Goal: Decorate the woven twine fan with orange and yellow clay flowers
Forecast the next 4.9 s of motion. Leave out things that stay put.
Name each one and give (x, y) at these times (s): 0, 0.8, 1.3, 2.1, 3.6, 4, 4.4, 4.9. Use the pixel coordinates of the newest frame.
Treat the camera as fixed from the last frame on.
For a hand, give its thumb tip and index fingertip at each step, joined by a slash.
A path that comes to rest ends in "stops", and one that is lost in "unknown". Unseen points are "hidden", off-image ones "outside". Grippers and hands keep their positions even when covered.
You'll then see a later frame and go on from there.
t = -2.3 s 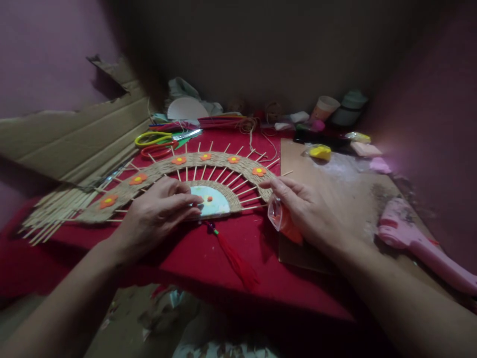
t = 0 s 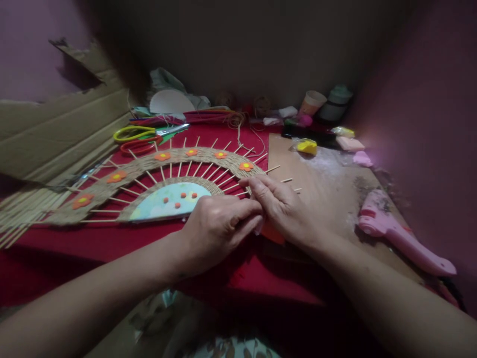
orange clay packet: (273, 231) (269, 222) (267, 220) (275, 205) (334, 154) stops
small orange clay ball: hidden (247, 193) (238, 180) hidden hidden hidden hidden (272, 231)
left hand: (260, 216)/(263, 223) (248, 195)/(246, 197) (242, 179)/(246, 183) (263, 244)/(265, 246) (272, 257)/(270, 248) (270, 213)/(271, 224) (273, 227)/(264, 234) (272, 235)/(265, 236)
right hand: (251, 179)/(252, 202) (250, 178)/(243, 192) (250, 179)/(241, 190) (257, 169)/(251, 175) (313, 125)/(311, 120) (288, 216)/(282, 202) (264, 238)/(250, 219) (288, 216)/(288, 204)

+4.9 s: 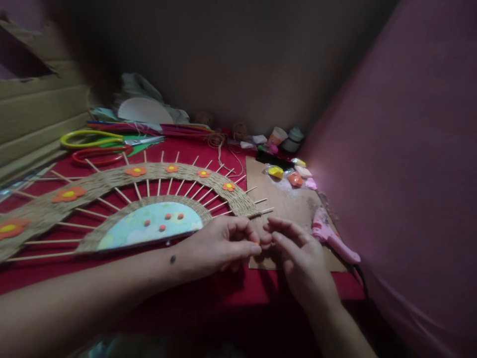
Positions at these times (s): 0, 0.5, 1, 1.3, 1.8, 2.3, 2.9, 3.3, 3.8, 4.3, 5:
small orange clay ball: (260, 247) (254, 247) (248, 248) (245, 242) hidden hidden hidden hidden hidden hidden hidden
left hand: (262, 250)/(254, 252) (253, 263)/(250, 266) (252, 251)/(253, 247) (252, 247)/(252, 247) (253, 246)/(255, 248) (247, 200)/(243, 210) (243, 192)/(243, 193) (239, 193)/(240, 197) (240, 177)/(240, 177) (241, 186)/(240, 190) (239, 197)/(241, 197)
right hand: (272, 233)/(270, 223) (283, 219)/(277, 211) (274, 212)/(274, 205) (267, 207)/(269, 200) (251, 199)/(248, 188) (250, 206)/(258, 201) (251, 207)/(256, 199) (252, 207)/(257, 199) (256, 206)/(254, 194) (255, 206)/(252, 185) (255, 207)/(256, 192)

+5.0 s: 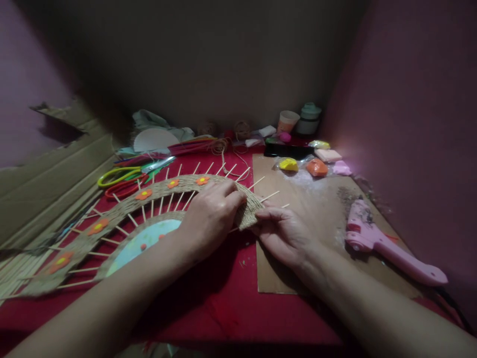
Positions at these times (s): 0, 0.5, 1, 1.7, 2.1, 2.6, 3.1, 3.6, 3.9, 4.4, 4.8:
small orange clay ball: (173, 236) (173, 236) (173, 235) (174, 234) hidden hidden hidden (243, 209) stops
left hand: (240, 206)/(243, 204) (243, 213)/(248, 205) (223, 198)/(235, 189) (172, 235)/(174, 238) (227, 201)/(226, 208) (245, 210)/(243, 213) (238, 217)/(246, 215) (229, 203)/(228, 204) (163, 221)/(166, 221) (164, 237)/(162, 242) (238, 207)/(235, 212)
right hand: (256, 216)/(255, 197) (256, 216)/(256, 201) (256, 215)/(250, 192) (256, 217)/(247, 190) (256, 218)/(250, 193) (258, 219)/(259, 202) (258, 218)/(258, 203) (257, 217)/(253, 197) (256, 218)/(248, 192) (256, 218)/(252, 193) (257, 217)/(257, 198)

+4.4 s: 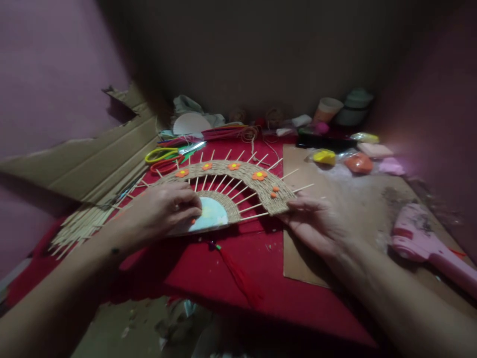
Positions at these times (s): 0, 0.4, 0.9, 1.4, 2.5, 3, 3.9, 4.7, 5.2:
woven twine fan: (196, 191) (201, 191) (206, 188) stops
left hand: (201, 208)/(197, 213) (272, 189)/(267, 195) (287, 199)/(276, 203) (281, 188)/(278, 196) (277, 193)/(278, 200) (279, 187)/(281, 186) (279, 189)/(288, 187) (282, 192)/(286, 184) (281, 194)/(285, 187)
right hand: (288, 204)/(285, 180) (290, 203)/(291, 184) (292, 203)/(295, 189) (292, 202)/(296, 191) (289, 201)/(295, 193) (281, 195)/(285, 187) stops

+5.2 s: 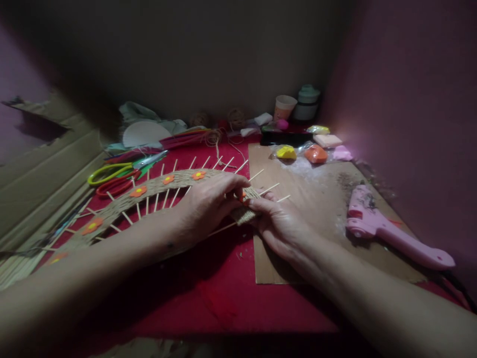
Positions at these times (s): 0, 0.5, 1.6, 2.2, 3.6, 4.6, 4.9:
woven twine fan: (157, 208) (157, 208) (157, 208) (157, 208) (149, 215) (159, 206) (161, 204)
left hand: (244, 200)/(247, 192) (239, 197)/(248, 184) (240, 198)/(241, 205) (240, 204)/(238, 210) (137, 244)/(141, 243) (251, 195)/(254, 197) (250, 193)/(254, 201)
right hand: (245, 202)/(250, 192) (245, 203)/(250, 194) (244, 202)/(250, 194) (244, 202)/(249, 193) (248, 199)/(247, 190) (256, 189)/(254, 188) (257, 189)/(256, 189)

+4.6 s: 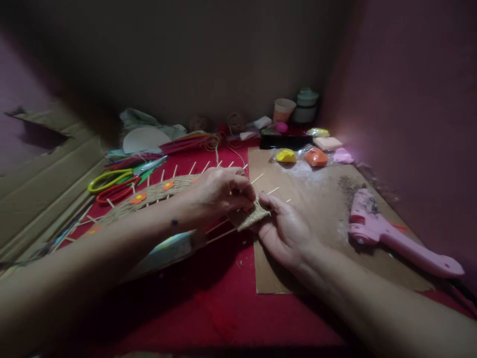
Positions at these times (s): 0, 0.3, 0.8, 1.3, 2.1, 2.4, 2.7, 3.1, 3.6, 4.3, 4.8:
woven twine fan: (158, 215) (159, 214) (158, 215) (158, 215) (149, 222) (152, 221) (154, 219) stops
small orange clay ball: (143, 264) (143, 264) (143, 264) (143, 264) (143, 264) (137, 256) (159, 225) hidden hidden hidden hidden
left hand: (251, 201)/(254, 203) (250, 199)/(254, 207) (248, 200)/(252, 209) (248, 199)/(254, 205) (117, 256)/(127, 249) (131, 261)/(139, 256) (155, 225)/(162, 227) (245, 196)/(249, 197) (248, 197)/(251, 206) (249, 208)/(252, 209) (244, 204)/(252, 199)
right hand: (257, 195)/(254, 194) (257, 195)/(256, 195) (252, 198)/(257, 197) (249, 208)/(253, 202) (248, 209)/(250, 196) (248, 209)/(254, 202) (248, 208)/(250, 199) (248, 206)/(253, 200) (248, 207)/(252, 198) (250, 209)/(258, 203) (247, 204)/(251, 198)

